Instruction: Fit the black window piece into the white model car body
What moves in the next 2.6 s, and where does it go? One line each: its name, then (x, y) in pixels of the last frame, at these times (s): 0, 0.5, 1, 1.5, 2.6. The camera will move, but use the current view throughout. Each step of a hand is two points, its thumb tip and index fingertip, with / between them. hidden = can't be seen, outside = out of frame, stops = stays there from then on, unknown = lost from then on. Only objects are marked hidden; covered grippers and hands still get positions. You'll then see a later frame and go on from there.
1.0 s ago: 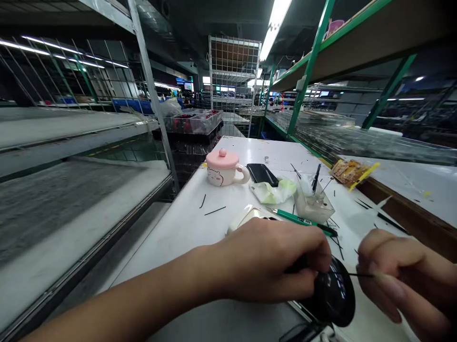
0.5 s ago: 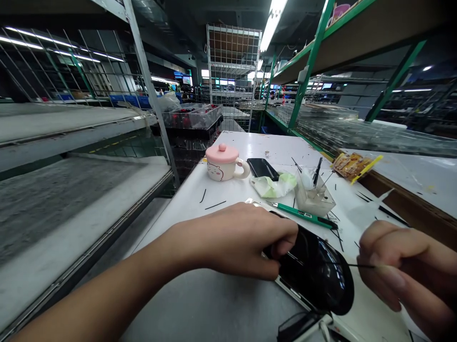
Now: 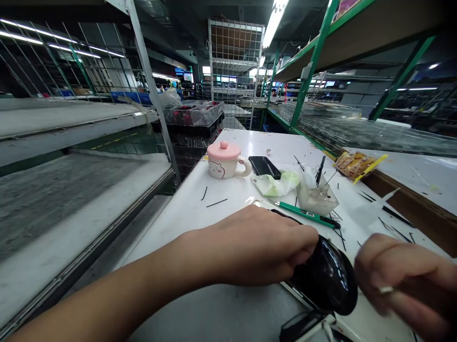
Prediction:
white model car with black roof: (318, 274) (310, 280) (306, 266) (307, 264) (311, 264)
thin black window trim strip: (354, 288) (337, 315) hidden hidden hidden
left hand: (286, 258)/(289, 264) (289, 269)/(291, 265) (286, 269)/(287, 258) (289, 263)/(291, 258) (293, 265)/(300, 255)
right hand: (373, 300)/(366, 283) (316, 276)/(301, 275) (319, 293)/(307, 300) unknown

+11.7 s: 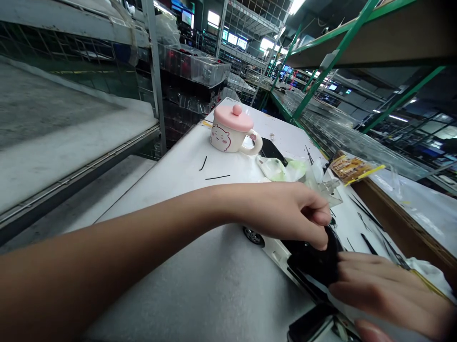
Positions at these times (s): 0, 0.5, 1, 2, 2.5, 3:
right hand: (362, 323)/(338, 303) (356, 325)/(334, 304) (353, 322)/(344, 316) (350, 327)/(337, 315) (358, 324)/(332, 311) (351, 325)/(338, 313)

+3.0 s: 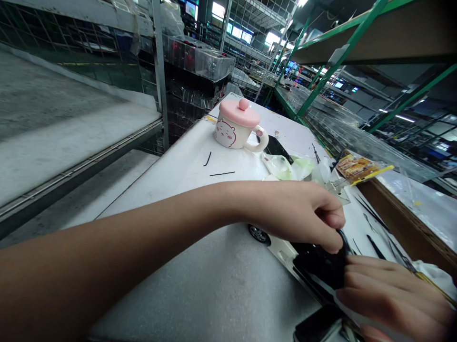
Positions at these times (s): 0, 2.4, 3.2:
white model car with black roof: (314, 265) (352, 282) (344, 283)
translucent glue bottle with long nozzle: (353, 314) outside (379, 215)
left hand: (340, 251)/(320, 222) (337, 249)/(322, 218) (319, 242)/(314, 216)
right hand: (368, 332)/(349, 317) outside (412, 277)/(404, 248)

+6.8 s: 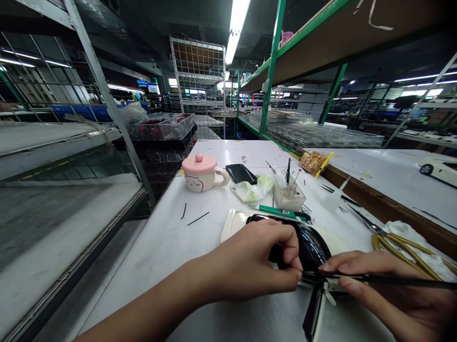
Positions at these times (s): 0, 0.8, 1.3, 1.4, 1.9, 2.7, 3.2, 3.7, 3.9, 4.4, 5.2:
white model car with black roof: (300, 253) (298, 252) (296, 249) (298, 249) (297, 251) (297, 252) (297, 251) (297, 251) (296, 251) (295, 251) (293, 245)
long black tweezers: hidden (391, 280) (371, 256) (367, 252) (363, 263) (359, 269) (358, 262) (358, 265) (359, 265) (356, 258) (356, 253)
left hand: (298, 281)/(283, 265) (287, 270)/(279, 254) (280, 259)/(287, 248) (284, 258)/(286, 248) (285, 258)/(288, 244) (281, 259)/(286, 245) (283, 260)/(287, 244) (284, 260)/(288, 246) (284, 260)/(288, 245) (285, 261)/(288, 246) (284, 252)/(281, 232)

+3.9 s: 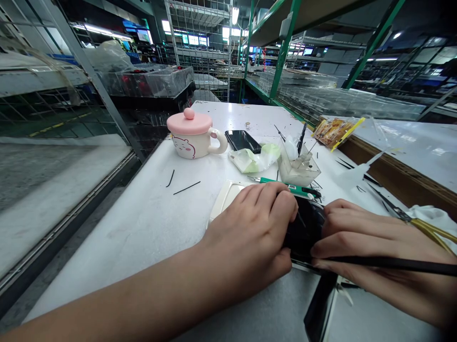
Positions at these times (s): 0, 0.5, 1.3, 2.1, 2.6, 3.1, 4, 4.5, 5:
long black tweezers: (390, 263) (391, 256) (393, 249) (379, 253) (377, 254) (376, 261) (393, 254) (371, 256) (369, 252)
left hand: (282, 243)/(290, 228) (283, 244)/(290, 229) (285, 237)/(284, 213) (288, 238)/(283, 215) (288, 239)/(283, 215) (286, 237)/(284, 217) (286, 233)/(284, 213) (285, 236)/(285, 217) (285, 240)/(286, 221)
right hand: (324, 268)/(313, 269) (313, 256)/(312, 266) (320, 257)/(320, 261) (323, 263)/(319, 267) (324, 268)/(319, 270) (314, 263)/(311, 271) (316, 253)/(313, 267) (313, 265)/(303, 266) (315, 266)/(308, 264)

